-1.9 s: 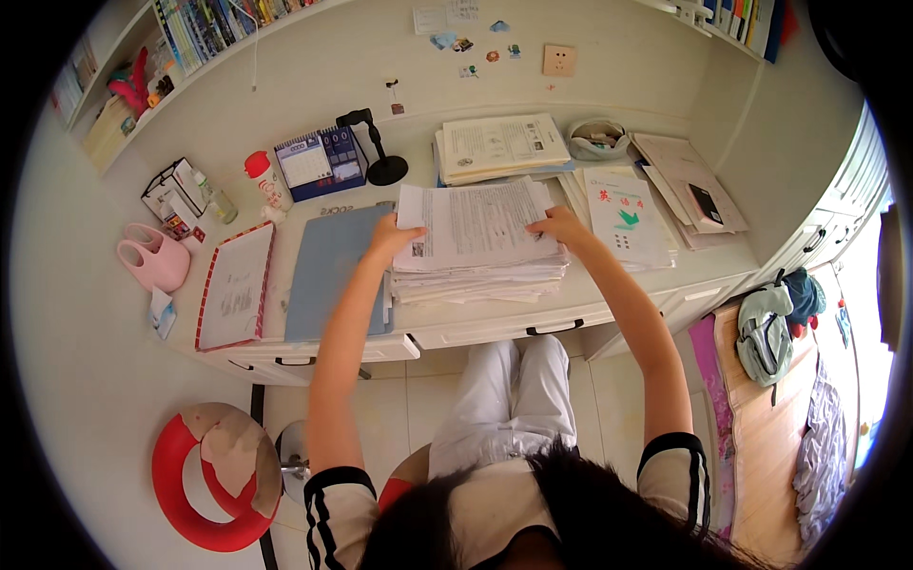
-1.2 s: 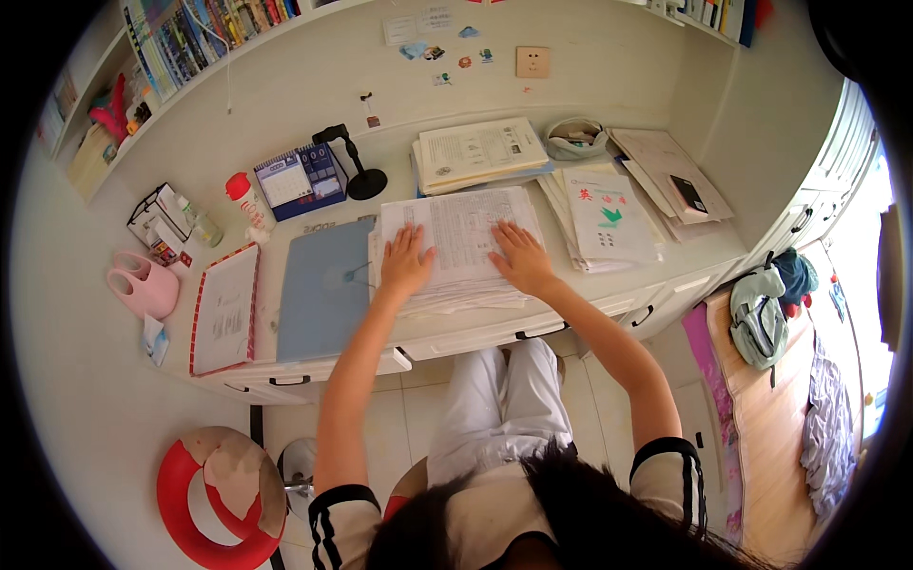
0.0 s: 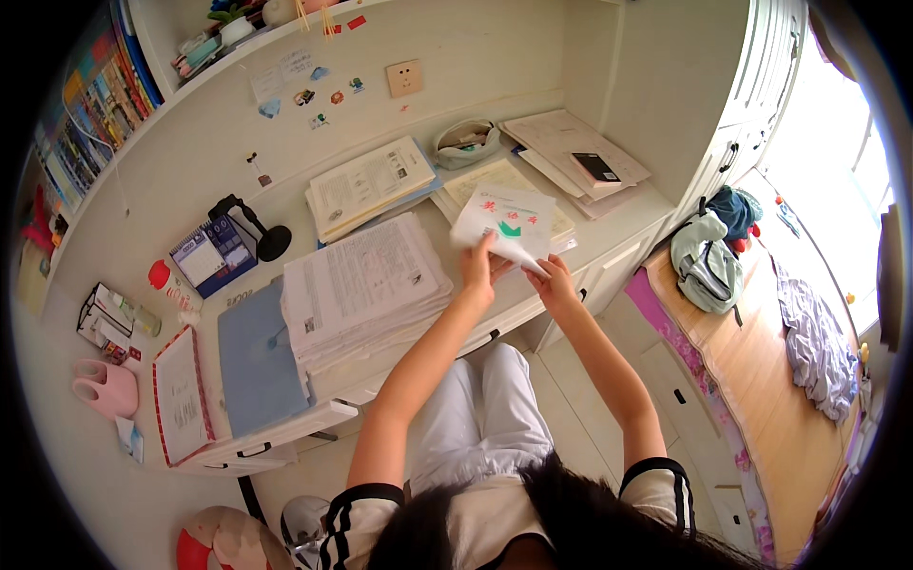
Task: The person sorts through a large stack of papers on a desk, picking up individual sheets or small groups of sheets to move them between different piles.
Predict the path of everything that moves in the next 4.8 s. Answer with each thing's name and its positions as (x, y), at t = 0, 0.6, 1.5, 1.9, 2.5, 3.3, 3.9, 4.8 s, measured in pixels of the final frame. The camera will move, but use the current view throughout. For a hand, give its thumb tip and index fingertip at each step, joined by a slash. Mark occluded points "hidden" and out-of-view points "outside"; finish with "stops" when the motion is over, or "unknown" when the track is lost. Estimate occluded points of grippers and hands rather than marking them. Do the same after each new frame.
white booklet with green and red cover design: (505, 225) (398, 169) (362, 187) stops
yellowish handwritten notebook: (492, 185) (492, 185) (480, 201) (510, 208) (530, 214) (569, 206) (554, 217) (556, 169)
left hand: (492, 230)/(487, 229) (354, 188)/(349, 181) (483, 210)/(476, 212) (489, 218)/(475, 220) (496, 222)/(492, 228) (494, 203)/(479, 194) (499, 221)/(488, 204) (500, 173)/(496, 166)
right hand: (537, 255)/(538, 251) (477, 175)/(476, 174) (540, 209)/(549, 206) (559, 221)/(564, 217) (574, 221)/(582, 221) (596, 245)/(596, 238) (579, 249)/(577, 242) (600, 211)/(597, 207)

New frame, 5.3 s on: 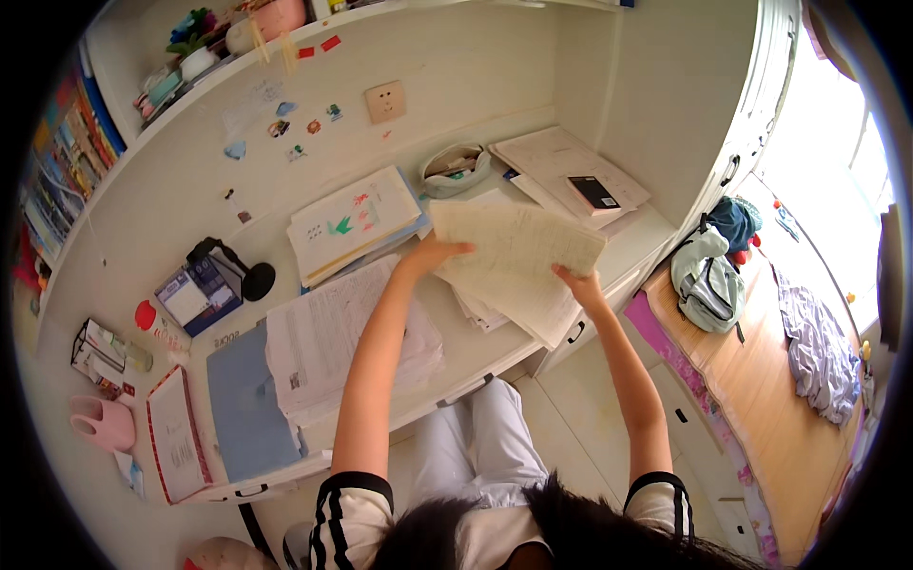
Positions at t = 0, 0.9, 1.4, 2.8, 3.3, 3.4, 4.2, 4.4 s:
yellowish handwritten notebook: (516, 242) (350, 216) stops
large cream paper sheets: (528, 299) (528, 299) (504, 267) (394, 249) (342, 331) (335, 333) (345, 328) (345, 328)
white booklet with green and red cover design: hidden hidden hidden hidden (486, 254) (486, 254) (494, 236) (498, 235)
left hand: (478, 245)/(471, 227) (319, 245)/(311, 241) (448, 236)/(441, 219) (344, 251)/(341, 248) (298, 339)/(282, 317) (303, 343)/(301, 320) (521, 288)/(510, 268) (520, 280)/(508, 266)
right hand: (558, 259)/(557, 254) (407, 196)/(413, 185) (570, 255)/(585, 242) (472, 240)/(477, 237) (407, 300)/(409, 275) (403, 307)/(399, 285) (555, 270)/(545, 265) (550, 270)/(538, 268)

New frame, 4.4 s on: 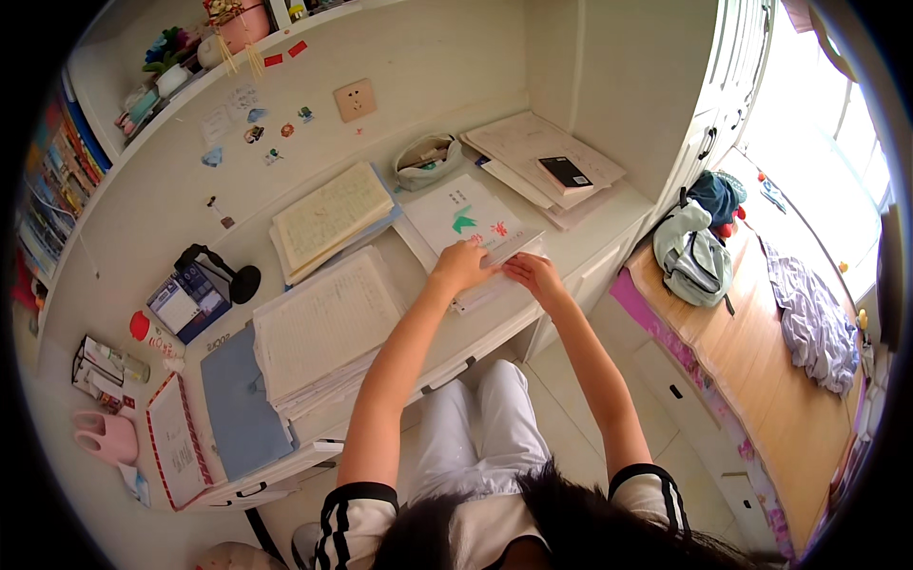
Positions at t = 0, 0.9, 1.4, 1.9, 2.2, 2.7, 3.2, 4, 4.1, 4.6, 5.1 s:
white booklet with green and red cover design: (466, 224) (459, 226) (484, 175) (484, 224) (462, 218) (438, 286) (322, 199) (331, 213) stops
bundle of white printed papers: hidden hidden (464, 257) (464, 257) (464, 257) (464, 257) (464, 257) (458, 237) (459, 240) (475, 239) (483, 253)
left hand: (494, 266)/(482, 254) (490, 256)/(480, 249) (420, 184)/(421, 180) (438, 236)/(429, 219) (396, 230)/(392, 219) (388, 277)/(384, 242) (287, 224)/(264, 204) (452, 247)/(426, 251) (452, 246)/(431, 248) (467, 268)/(451, 253) (461, 266)/(438, 258)
right hand: (523, 254)/(512, 254) (539, 238)/(535, 245) (531, 202)/(531, 187) (528, 246)/(526, 233) (526, 239)/(523, 218) (494, 260)/(496, 228) (382, 184)/(388, 172) (523, 239)/(528, 232) (528, 240)/(530, 232) (548, 237)/(551, 231) (541, 264)/(539, 264)

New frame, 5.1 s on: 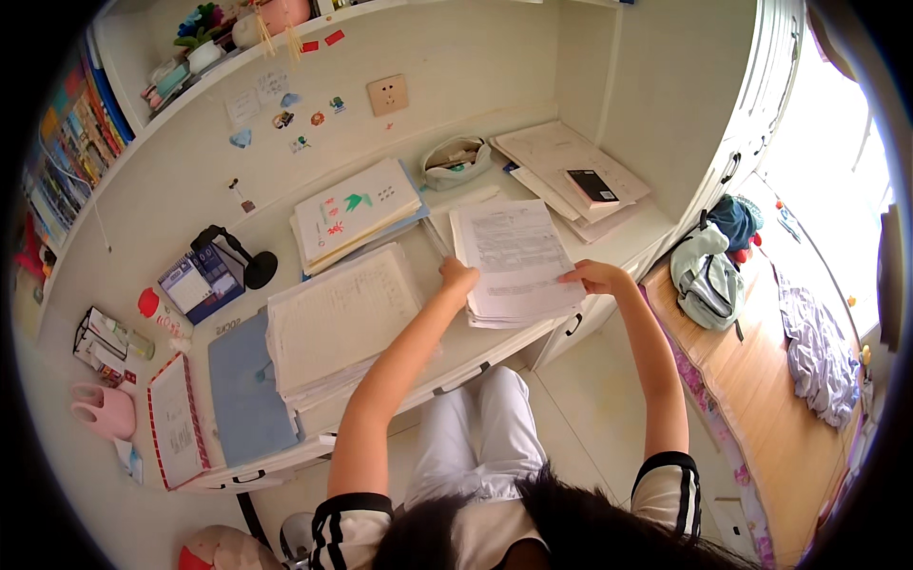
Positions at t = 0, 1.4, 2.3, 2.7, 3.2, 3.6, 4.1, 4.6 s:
bundle of white printed papers: (514, 259) (542, 192) (537, 166) (519, 219) (517, 243) (515, 248) (517, 234) (519, 249)
left hand: (480, 268)/(456, 259) (469, 189)/(462, 172) (484, 196)/(473, 173) (475, 216)/(463, 201) (514, 267)/(509, 254) (514, 267)/(505, 250) (454, 222)/(431, 215) (469, 236)/(471, 235)
right hand: (560, 273)/(557, 272) (547, 215)/(546, 201) (545, 208)/(551, 188) (534, 218)/(536, 210) (548, 246)/(544, 243) (540, 255)/(541, 251) (551, 251)/(543, 245) (559, 251)/(551, 246)

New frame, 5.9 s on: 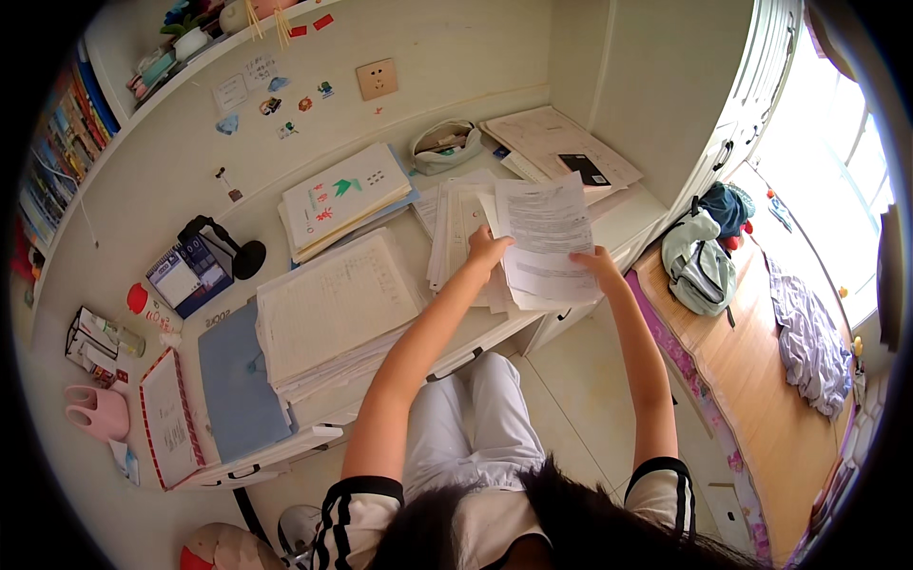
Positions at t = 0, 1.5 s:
bundle of white printed papers: (545, 242) (355, 214)
left hand: (515, 240)/(505, 230) (342, 248)/(336, 243)
right hand: (572, 252)/(572, 249) (431, 247)/(434, 223)

